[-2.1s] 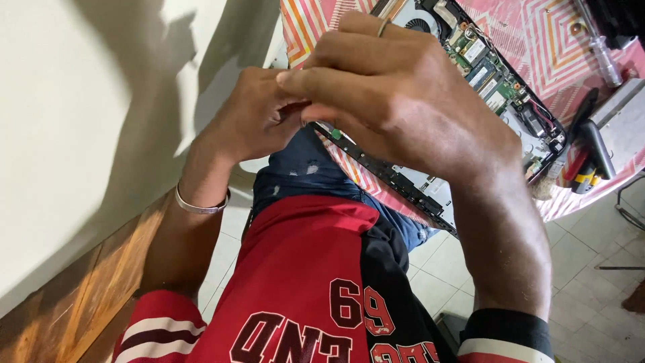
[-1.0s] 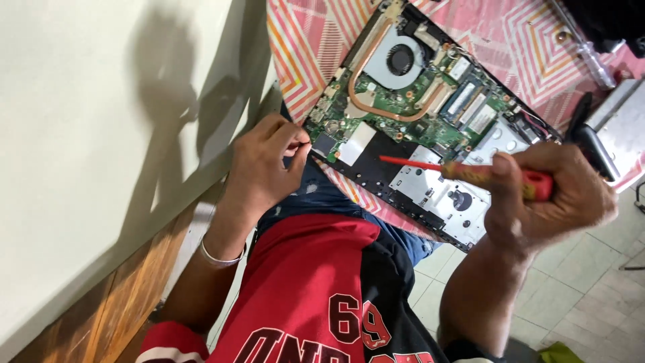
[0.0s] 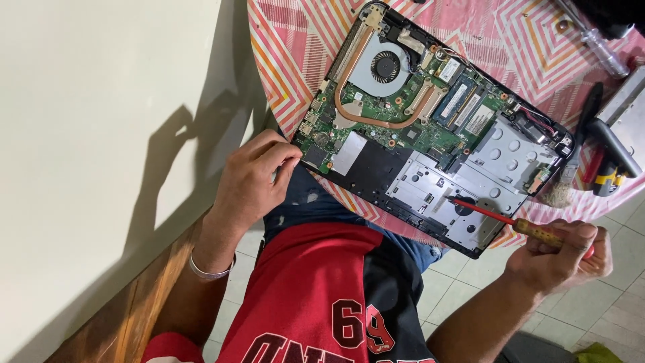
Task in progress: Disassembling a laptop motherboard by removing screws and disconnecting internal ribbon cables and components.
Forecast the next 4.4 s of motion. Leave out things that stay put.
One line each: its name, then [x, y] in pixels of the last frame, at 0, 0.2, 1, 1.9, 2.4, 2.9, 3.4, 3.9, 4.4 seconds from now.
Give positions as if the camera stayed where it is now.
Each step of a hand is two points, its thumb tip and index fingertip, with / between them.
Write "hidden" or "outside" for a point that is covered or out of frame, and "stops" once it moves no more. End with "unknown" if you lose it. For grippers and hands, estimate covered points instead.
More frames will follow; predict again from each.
red and yellow screwdriver: [522, 226] [521, 227] [298, 175] hidden hidden [270, 193] [322, 167] [513, 202] [521, 215]
left hand: [296, 155]/[295, 159] [290, 152]/[298, 149] [306, 163]/[310, 153] [292, 152]/[294, 146] [299, 160]/[298, 150] [288, 181]/[292, 160] [284, 144]/[282, 143] [304, 154]/[292, 149] [297, 150]/[291, 146]
right hand: [589, 228]/[560, 239] [584, 245]/[567, 240] [284, 201]/[277, 155] [269, 191]/[236, 174] [286, 188]/[245, 175] [239, 223]/[231, 160] [290, 192]/[322, 161] [579, 215]/[568, 197] [592, 229]/[565, 216]

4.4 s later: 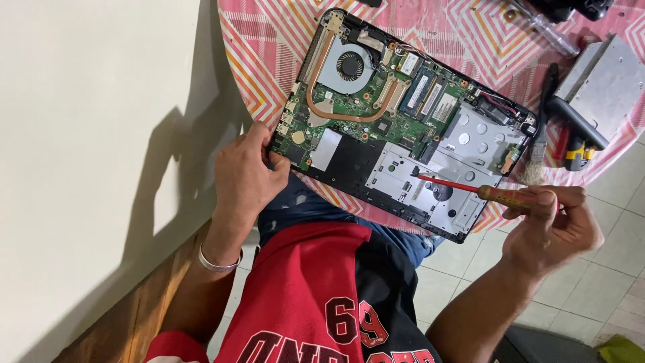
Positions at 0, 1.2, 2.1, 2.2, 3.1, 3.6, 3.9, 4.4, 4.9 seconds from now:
red and yellow screwdriver: [488, 193] [524, 190] [506, 196] [507, 193] [519, 186] [518, 185] [520, 182] [528, 183] [536, 175]
open laptop chassis with motherboard: [397, 129] [404, 131] [412, 124] [413, 122] [402, 136] stops
left hand: [273, 152]/[266, 148] [307, 167]/[274, 136] [279, 161]/[280, 137] [272, 151]/[272, 137] unknown
right hand: [549, 196]/[530, 190] [550, 207]/[527, 191] [525, 209]/[513, 201] [521, 206]/[506, 200] [539, 203]/[502, 202] [540, 202]/[506, 200] [540, 200]/[505, 196] [549, 202]/[511, 199] [536, 188]/[521, 193]

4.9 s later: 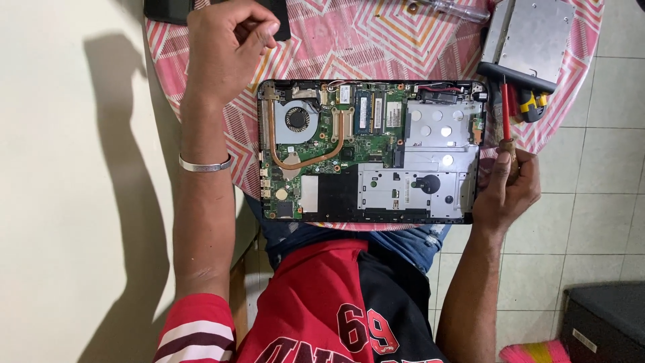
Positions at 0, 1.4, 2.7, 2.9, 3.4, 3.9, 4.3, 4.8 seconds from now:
left hand: [278, 18]/[277, 29] [314, 82]/[313, 79] [274, 171]/[273, 169] [282, 203]/[280, 199] [298, 206]/[297, 205] [298, 208]/[293, 204] [293, 204]/[290, 209] [292, 203]/[292, 206]

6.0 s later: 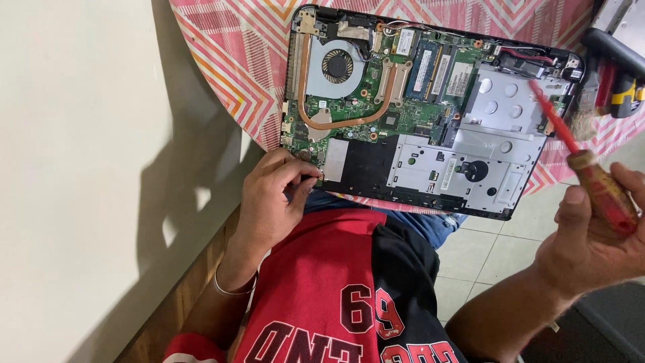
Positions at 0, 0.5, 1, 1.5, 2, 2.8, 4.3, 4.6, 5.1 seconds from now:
red and yellow screwdriver: [582, 161] [359, 201] [329, 209] [322, 214] [310, 205] [296, 224] [310, 231] [307, 230] [303, 229]
open laptop chassis with motherboard: [423, 116] [423, 116] [423, 116] [423, 116] [423, 116] [423, 116] [423, 116] [423, 116] [415, 106]
left hand: [312, 176]/[314, 176] [280, 173]/[290, 165] [288, 172]/[299, 166] [287, 173]/[299, 166] [317, 194]/[315, 183] [310, 209]/[317, 192] [310, 233]/[310, 204] [301, 215]/[310, 192] [326, 192]/[297, 133]
right hand: [580, 192]/[637, 187] [367, 215]/[372, 185] [332, 223]/[329, 190] [325, 224]/[321, 195] [293, 230]/[302, 187] [283, 242]/[292, 211] [275, 260]/[332, 227] [294, 246]/[271, 226] [320, 241]/[288, 215]

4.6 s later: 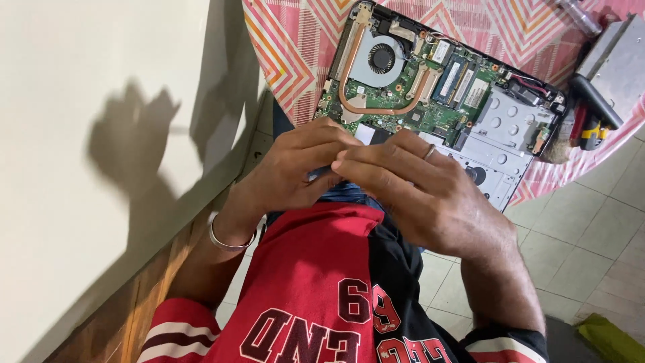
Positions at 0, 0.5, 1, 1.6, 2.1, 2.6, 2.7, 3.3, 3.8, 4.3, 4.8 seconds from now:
red and yellow screwdriver: [367, 177] [367, 173] [349, 168] [341, 156] [323, 159] [350, 164] [336, 161] [351, 172] [373, 165] [398, 158] [401, 177]
open laptop chassis with motherboard: [429, 113] [431, 111] [427, 100] [431, 101] [435, 107] stops
left hand: [352, 170]/[362, 151] [339, 177]/[333, 109] [340, 161]/[327, 125] [345, 161]/[329, 121] [347, 145]/[336, 138] [338, 151]/[344, 146] [341, 149]/[341, 146] [385, 174]/[381, 163] [409, 197]/[414, 153] [386, 162]/[379, 140] [394, 179]/[383, 118]
right hand: [360, 185]/[342, 163] [380, 186]/[356, 158] [384, 168]/[372, 172] [349, 151]/[384, 155] [348, 169]/[323, 150] [310, 170]/[375, 166] [311, 191]/[342, 146] [321, 178]/[355, 156] [356, 206]/[370, 172] [385, 170]/[375, 166] [376, 211]/[376, 153]

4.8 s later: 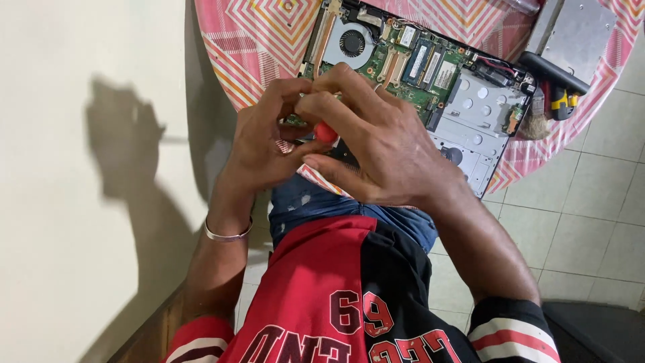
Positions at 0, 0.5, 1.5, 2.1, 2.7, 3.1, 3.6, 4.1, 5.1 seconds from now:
red and yellow screwdriver: [324, 131] [429, 133] [448, 156] [448, 156] [448, 151] [452, 148] stops
left hand: [334, 143]/[316, 88] [314, 135]/[314, 134] [320, 140]/[320, 138] [324, 134]/[322, 138] [378, 27]/[377, 29] [395, 11]/[392, 14] [398, 6]/[394, 9] [395, 9]/[394, 10] [395, 8]/[396, 5]
right hand: [301, 160]/[303, 112] [426, 137]/[440, 119] [479, 147]/[474, 144] [478, 146]/[474, 143] [476, 142]/[473, 140] [478, 139]/[473, 136] [480, 137]/[472, 133] [481, 139]/[474, 135] [476, 141]/[476, 131]

